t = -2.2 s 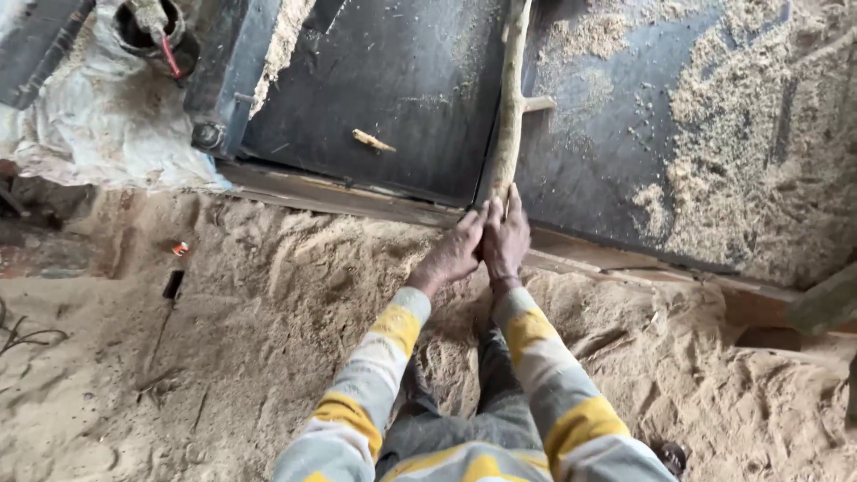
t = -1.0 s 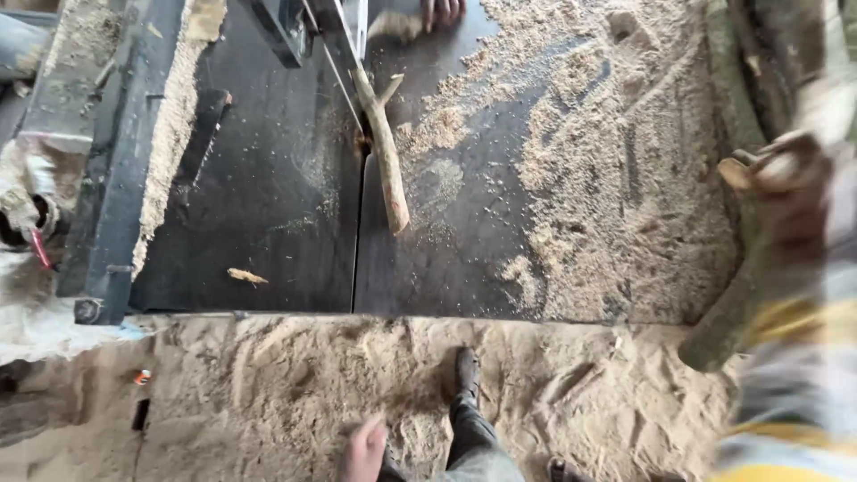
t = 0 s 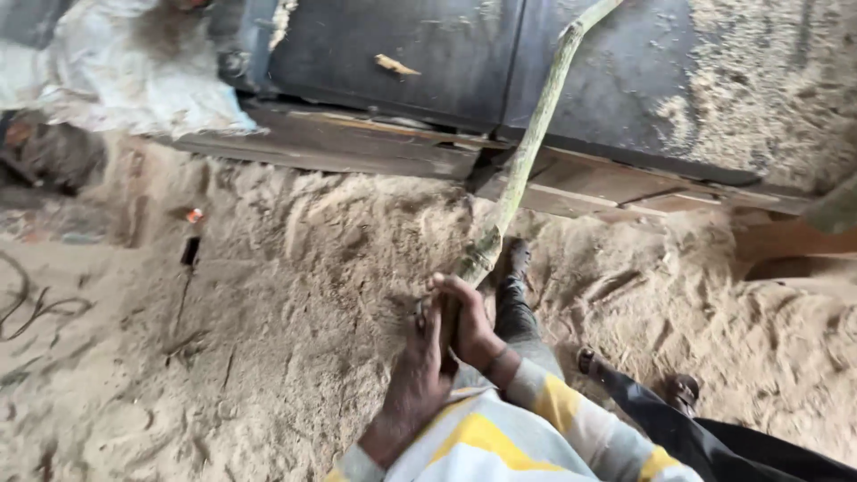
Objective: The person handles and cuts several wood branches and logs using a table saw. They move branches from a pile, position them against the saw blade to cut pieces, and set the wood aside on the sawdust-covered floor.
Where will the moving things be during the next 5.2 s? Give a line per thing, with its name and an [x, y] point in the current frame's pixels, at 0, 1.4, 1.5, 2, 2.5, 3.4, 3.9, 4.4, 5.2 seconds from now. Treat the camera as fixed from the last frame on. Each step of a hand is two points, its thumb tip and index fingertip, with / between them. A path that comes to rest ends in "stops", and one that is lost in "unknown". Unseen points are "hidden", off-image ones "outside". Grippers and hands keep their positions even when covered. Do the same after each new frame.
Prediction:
thin crooked green branch: [529, 150] outside outside outside outside hidden hidden hidden hidden
straight grey-green branch: hidden hidden hidden hidden outside [477, 107] [510, 34] outside outside
left hand: [455, 353]/[430, 290] [487, 57]/[459, 34] [489, 35]/[460, 19] outside [563, 200]/[543, 188] [460, 331]/[433, 280] [495, 197]/[465, 166] [529, 133]/[507, 99] [553, 115]/[514, 72]
right hand: [444, 281]/[434, 286] [693, 122]/[690, 126] [758, 137]/[765, 142] outside outside [446, 233]/[490, 201] [482, 112]/[525, 86] [497, 79]/[536, 41] [521, 73]/[557, 35]

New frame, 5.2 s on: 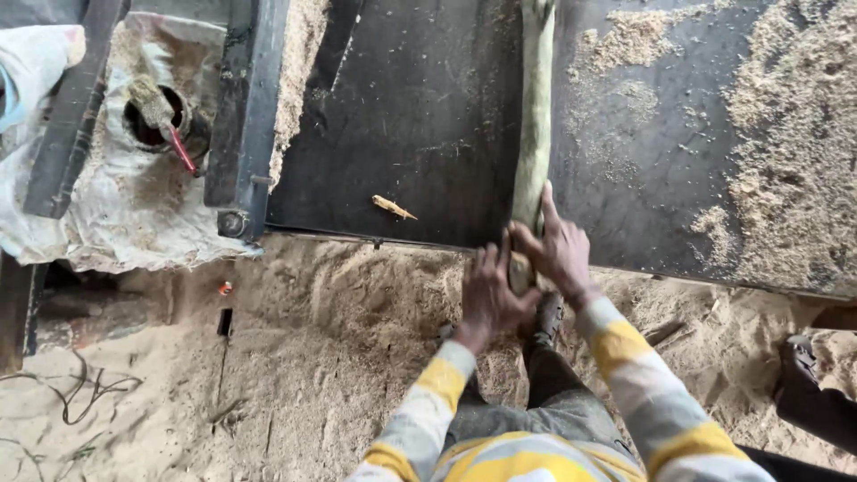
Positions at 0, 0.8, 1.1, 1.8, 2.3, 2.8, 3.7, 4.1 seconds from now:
straight grey-green branch: [534, 134] [577, 57] [580, 9] hidden hidden hidden hidden hidden
thick curved log with stubs: outside outside outside outside [517, 476] outside [466, 389] [514, 238]
left hand: [541, 285]/[502, 230] [534, 170]/[508, 158] [534, 166]/[506, 174] outside/[527, 405] outside outside outside/[416, 453] [472, 376]/[450, 353]

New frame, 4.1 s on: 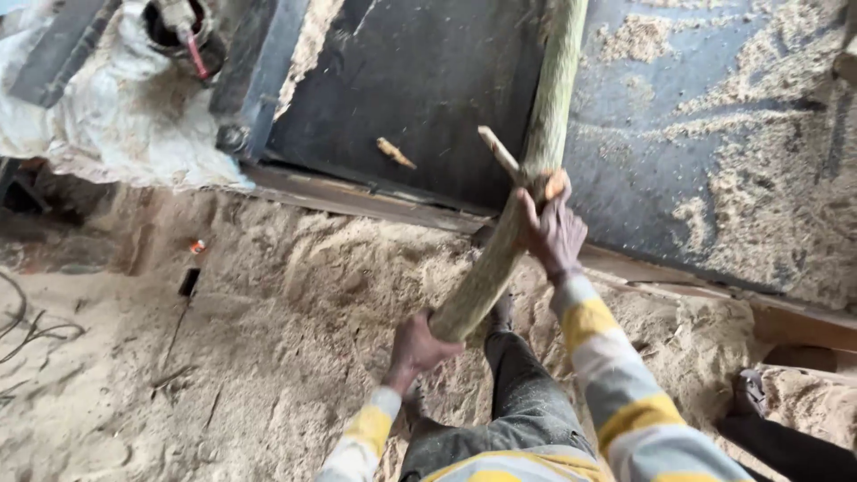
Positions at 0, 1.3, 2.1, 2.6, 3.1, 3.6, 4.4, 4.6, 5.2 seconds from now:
thick curved log with stubs: [540, 167] [453, 277] [519, 151] [532, 64] [536, 142] [559, 55] [489, 256] [493, 216] [522, 161]
left hand: [460, 345]/[440, 322] [358, 430]/[341, 374] [407, 316]/[389, 274] [443, 201]/[430, 149] [466, 288]/[444, 237] [514, 185]/[489, 141] [472, 396]/[447, 334] [480, 348]/[451, 295] [509, 300]/[472, 252]
right hand: [522, 195]/[571, 181] [411, 339]/[476, 305] [464, 218]/[524, 193] [470, 148]/[517, 124] [467, 254]/[522, 224] [504, 149]/[551, 126] [451, 346]/[512, 306] [464, 290]/[521, 261] [482, 238]/[526, 229]

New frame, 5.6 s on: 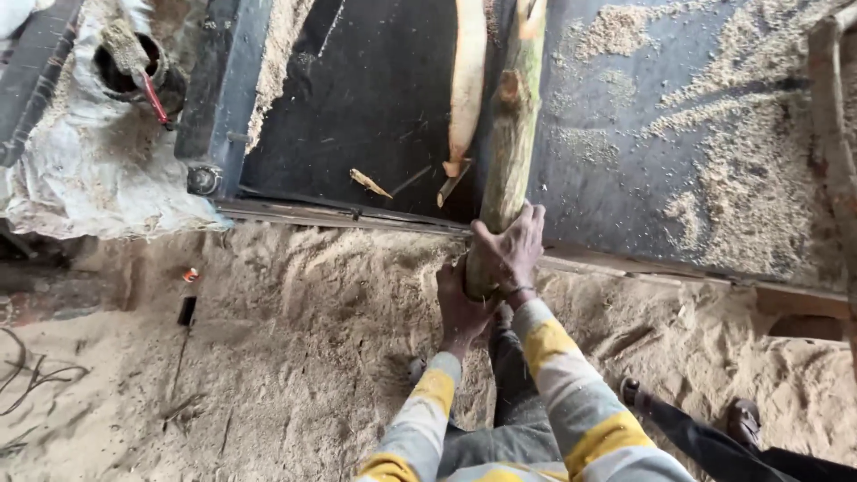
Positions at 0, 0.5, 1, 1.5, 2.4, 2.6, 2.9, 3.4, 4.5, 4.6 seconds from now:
thick curved log with stubs: [510, 141] [521, 102] [526, 108] [540, 47] hidden hidden hidden hidden hidden hidden
bent pale brown branch: [836, 147] [836, 147] [836, 147] [847, 194] [462, 272] [465, 230] [469, 239] [487, 222] [490, 79] [493, 68]
left hand: [506, 289]/[471, 254] [520, 210]/[481, 178] [504, 200]/[483, 161] [519, 130]/[492, 111] [457, 403]/[460, 408] [448, 336]/[459, 343] [445, 343]/[462, 345] [432, 341]/[436, 333] [467, 159]/[443, 149] [469, 144]/[442, 135]
right hand: [481, 223]/[527, 202] [487, 141]/[535, 131] [663, 231]/[696, 217] [819, 296]/[849, 291] [432, 336]/[490, 287] [433, 268]/[493, 232] [437, 316]/[490, 273] [437, 300]/[487, 266] [743, 274]/[760, 267] [747, 275]/[763, 272]

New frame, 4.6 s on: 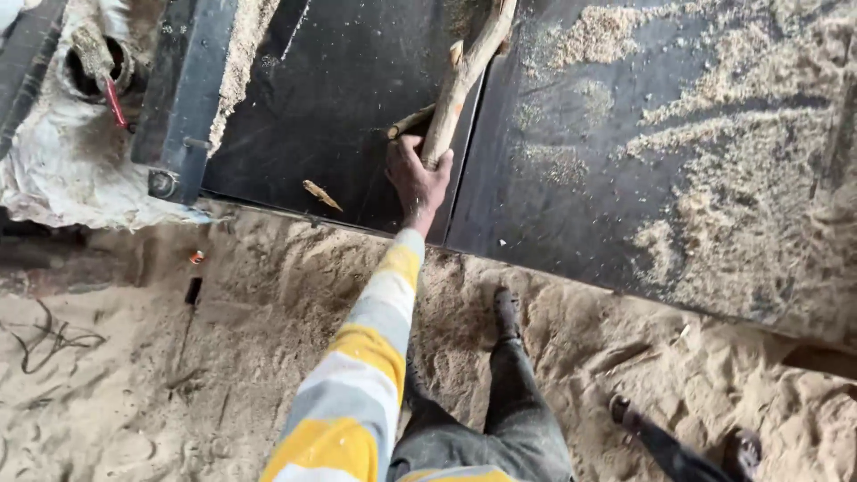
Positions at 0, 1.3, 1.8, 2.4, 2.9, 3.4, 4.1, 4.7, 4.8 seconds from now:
thick knotty green log: hidden [406, 392] [416, 341] [392, 281] [400, 180] [436, 175] [479, 125] [512, 28] [521, 16]
left hand: [450, 153]/[420, 145] outside outside [378, 464]/[366, 424] [394, 333]/[399, 320] [459, 335]/[463, 311] [507, 293]/[494, 268] [544, 172]/[495, 144] [551, 163]/[517, 138]
right hand: [772, 293]/[793, 290] outside/[362, 457] [388, 408]/[406, 378] [370, 340]/[377, 326] [362, 295]/[416, 249] [414, 291]/[470, 224] [454, 250]/[499, 191] [499, 122]/[548, 67] [510, 105]/[549, 66]

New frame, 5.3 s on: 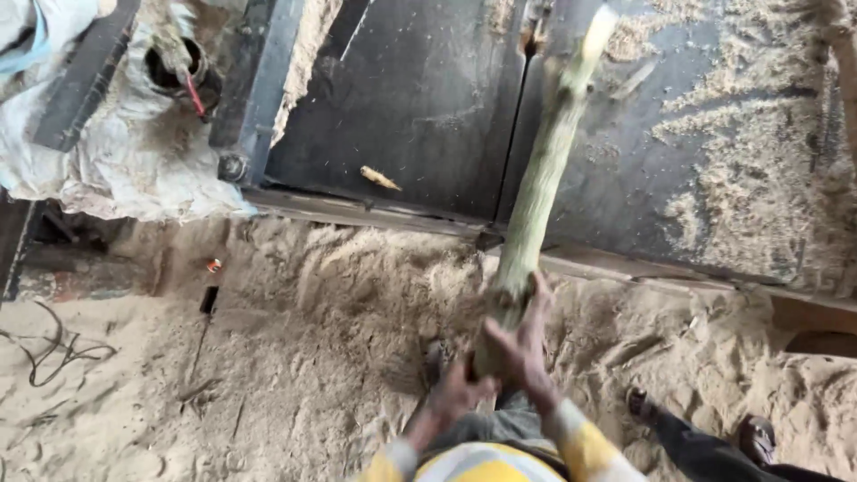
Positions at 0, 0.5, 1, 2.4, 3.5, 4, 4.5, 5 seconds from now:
thick knotty green log: [538, 194] [523, 155] [518, 70] hidden hidden hidden hidden hidden
slender forked tan branch: [844, 74] [844, 74] [830, 104] [461, 253] [476, 170] [497, 147] [477, 77] [539, 34]
knobbly grey-brown branch: hidden hidden hidden hidden hidden [844, 189] [824, 206] [812, 216]
left hand: [496, 377]/[496, 361] [482, 282]/[482, 273] [500, 147]/[485, 145] [434, 360]/[428, 346] [442, 286]/[427, 261] [452, 245]/[441, 238] [447, 106]/[418, 103] [555, 284]/[533, 270]
right hand: [479, 326]/[484, 306] [474, 244]/[531, 196] [814, 237]/outside [438, 315]/[473, 279] [446, 239]/[477, 206] [782, 274]/[771, 249] unknown

